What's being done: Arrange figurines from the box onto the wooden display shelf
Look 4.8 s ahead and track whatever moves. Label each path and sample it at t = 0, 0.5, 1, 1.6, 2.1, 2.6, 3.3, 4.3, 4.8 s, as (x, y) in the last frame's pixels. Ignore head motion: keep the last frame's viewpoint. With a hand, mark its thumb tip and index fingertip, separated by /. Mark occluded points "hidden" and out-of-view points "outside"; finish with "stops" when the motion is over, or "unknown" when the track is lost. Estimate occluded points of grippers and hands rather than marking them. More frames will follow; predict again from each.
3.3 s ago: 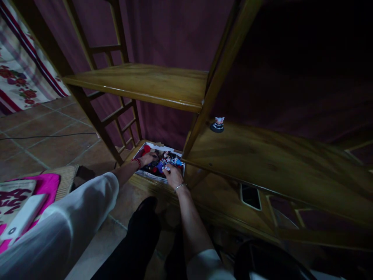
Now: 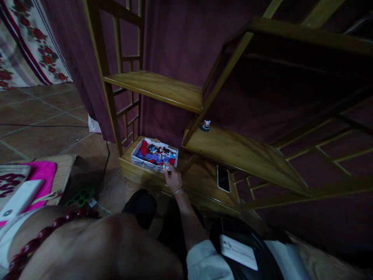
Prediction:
small white and pink cat figurine: (167, 168) (168, 177) (166, 190) (163, 213) (158, 206) (166, 173) (168, 157) stops
plain dark round base: hidden hidden (161, 258) (139, 220) (141, 211) (147, 174) hidden hidden hidden
right hand: (165, 169)/(164, 166) (164, 180)/(164, 174) (166, 198)/(167, 190) (155, 215)/(156, 206) (152, 208)/(153, 201) (161, 174)/(162, 171) (165, 155)/(165, 156) stops

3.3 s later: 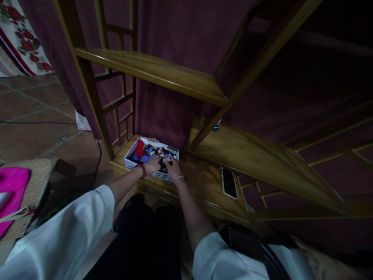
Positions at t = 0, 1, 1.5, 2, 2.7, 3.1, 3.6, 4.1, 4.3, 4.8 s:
small white and pink cat figurine: (168, 160) (173, 159) (170, 158) (171, 158) (167, 158) (172, 159) (176, 170) (173, 213) (169, 234) (139, 267)
dark round base with white pegs: hidden hidden hidden hidden (159, 157) (162, 158) (160, 180) (144, 223) (136, 241) outside
left hand: (163, 161)/(165, 158) (154, 163)/(156, 160) (149, 163)/(152, 162) (157, 164)/(163, 157) (158, 160)/(160, 158) (162, 160)/(161, 157) (159, 189)/(158, 175) (137, 242)/(144, 205) (122, 268)/(134, 219) unknown
right hand: (165, 158)/(165, 160) (171, 158)/(170, 157) (168, 158)/(168, 158) (168, 157)/(167, 156) (163, 159)/(163, 160) (166, 158)/(165, 159) (166, 176)/(167, 169) (155, 231)/(159, 191) (145, 264)/(154, 206) outside/(129, 237)

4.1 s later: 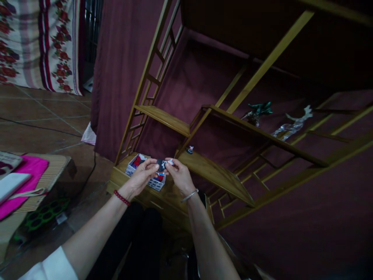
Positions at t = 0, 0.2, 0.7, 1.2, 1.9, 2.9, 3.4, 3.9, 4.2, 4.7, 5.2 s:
small white and pink cat figurine: (170, 163) (170, 163) (164, 164) (165, 167) (165, 171) (167, 174) (168, 180) (169, 181) stops
dark round base with white pegs: (161, 165) (159, 166) (153, 170) (156, 173) (157, 176) (159, 180) (161, 185) (163, 189) stops
left hand: (160, 166)/(160, 162) (158, 168)/(157, 164) (151, 171)/(153, 164) (154, 172)/(156, 167) (154, 174)/(156, 174) (154, 174)/(162, 177) (156, 177)/(163, 182) (157, 180)/(166, 183) (158, 181)/(166, 184) (158, 182)/(165, 183) (160, 184)/(163, 184)
right hand: (166, 163)/(165, 159) (164, 165)/(165, 160) (159, 169)/(159, 162) (162, 172)/(159, 165) (162, 175)/(159, 168) (166, 178)/(162, 172) (167, 182)/(162, 177) (168, 186)/(162, 180) stops

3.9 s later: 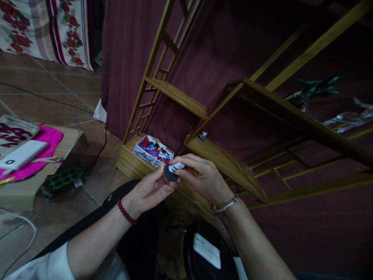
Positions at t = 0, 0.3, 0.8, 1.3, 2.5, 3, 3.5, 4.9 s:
small white and pink cat figurine: (178, 166) (179, 166) (179, 165) (179, 166) (182, 177) (184, 186) (188, 193) (182, 190)
dark round base with white pegs: (170, 173) (170, 173) (170, 173) (170, 174) (174, 183) (175, 190) (176, 197) (176, 194)
left hand: (164, 163)/(174, 167) (165, 164)/(173, 168) (165, 165)/(172, 167) (167, 168)/(171, 168) (177, 179)/(174, 177) unknown
right hand: (176, 171)/(169, 163) (175, 171)/(170, 164) (175, 171)/(171, 164) (175, 170)/(172, 164) (179, 183)/(172, 174) (181, 195)/(175, 186) (183, 201)/(178, 191) (181, 193)/(178, 187)

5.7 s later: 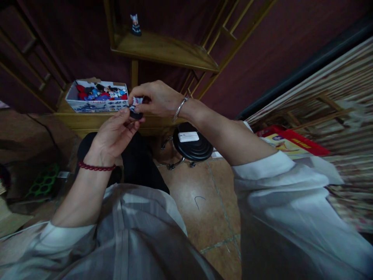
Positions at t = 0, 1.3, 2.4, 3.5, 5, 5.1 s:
small white and pink cat figurine: (138, 101) (135, 94) (138, 101) (126, 103) (138, 106) (139, 107)
dark round base with white pegs: (136, 114) (136, 107) (138, 110) (128, 111) (138, 115) (139, 115)
left hand: (130, 109)/(132, 109) (131, 105)/(133, 102) (134, 110)/(135, 108) (123, 112)/(121, 111) (134, 111)/(133, 108) (134, 112)/(134, 108)
right hand: (133, 105)/(131, 104) (139, 104)/(132, 93) (138, 109)/(136, 105) (127, 116)/(123, 103) (137, 118)/(136, 107) (137, 119)/(136, 108)

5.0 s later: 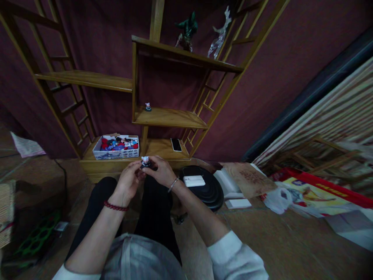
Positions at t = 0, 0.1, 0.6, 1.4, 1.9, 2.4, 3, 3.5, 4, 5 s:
small white and pink cat figurine: (145, 160) (146, 160) (142, 160) (149, 147) (168, 109) (174, 104) (172, 108) (170, 111) stops
dark round base with white pegs: (145, 166) (146, 166) (142, 165) (149, 152) (168, 114) (173, 108) (172, 112) (169, 115) stops
left hand: (142, 164)/(142, 162) (142, 165)/(142, 162) (138, 165)/(137, 162) (144, 151)/(145, 148) (166, 115)/(166, 111) (170, 110)/(171, 106) (165, 118)/(167, 117) (166, 116)/(166, 112) (167, 118)/(167, 113) (163, 116)/(166, 113)
right hand: (144, 169)/(144, 160) (144, 170)/(144, 161) (140, 169)/(140, 159) (146, 155)/(147, 147) (166, 116)/(166, 109) (170, 110)/(172, 105) (169, 114)/(170, 111) stops

